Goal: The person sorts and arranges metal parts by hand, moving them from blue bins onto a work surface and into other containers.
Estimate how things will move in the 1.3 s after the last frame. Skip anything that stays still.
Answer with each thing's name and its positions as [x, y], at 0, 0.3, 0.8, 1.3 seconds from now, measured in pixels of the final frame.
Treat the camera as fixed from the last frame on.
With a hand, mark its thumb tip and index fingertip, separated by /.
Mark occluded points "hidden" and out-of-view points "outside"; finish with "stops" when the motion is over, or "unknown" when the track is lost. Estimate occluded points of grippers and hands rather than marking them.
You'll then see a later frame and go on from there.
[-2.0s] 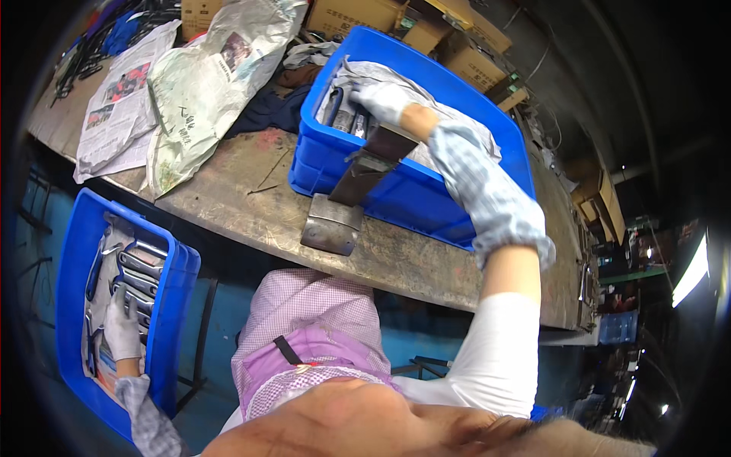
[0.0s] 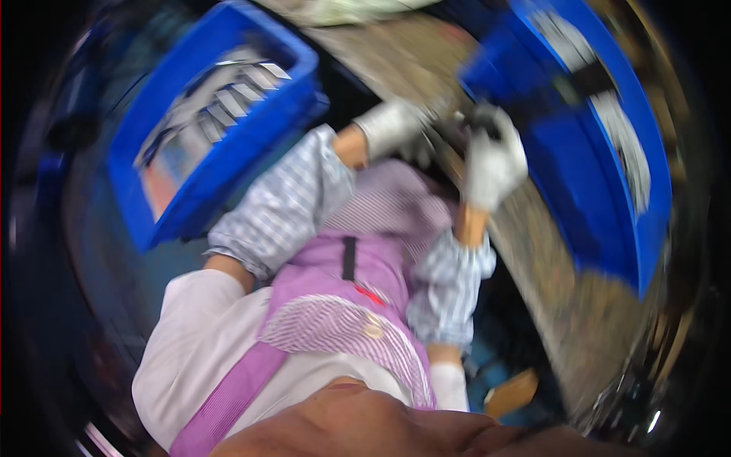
shiny metal handle: [445, 128] [218, 143] [187, 159] [209, 124]
left hand: [450, 126]/[442, 143] [247, 133]/[248, 137] [190, 161]/[181, 160] [354, 86]/[350, 76]
right hand: [482, 131]/[486, 116] [425, 161]/[419, 140] [509, 202]/[498, 184] [532, 53]/[511, 38]

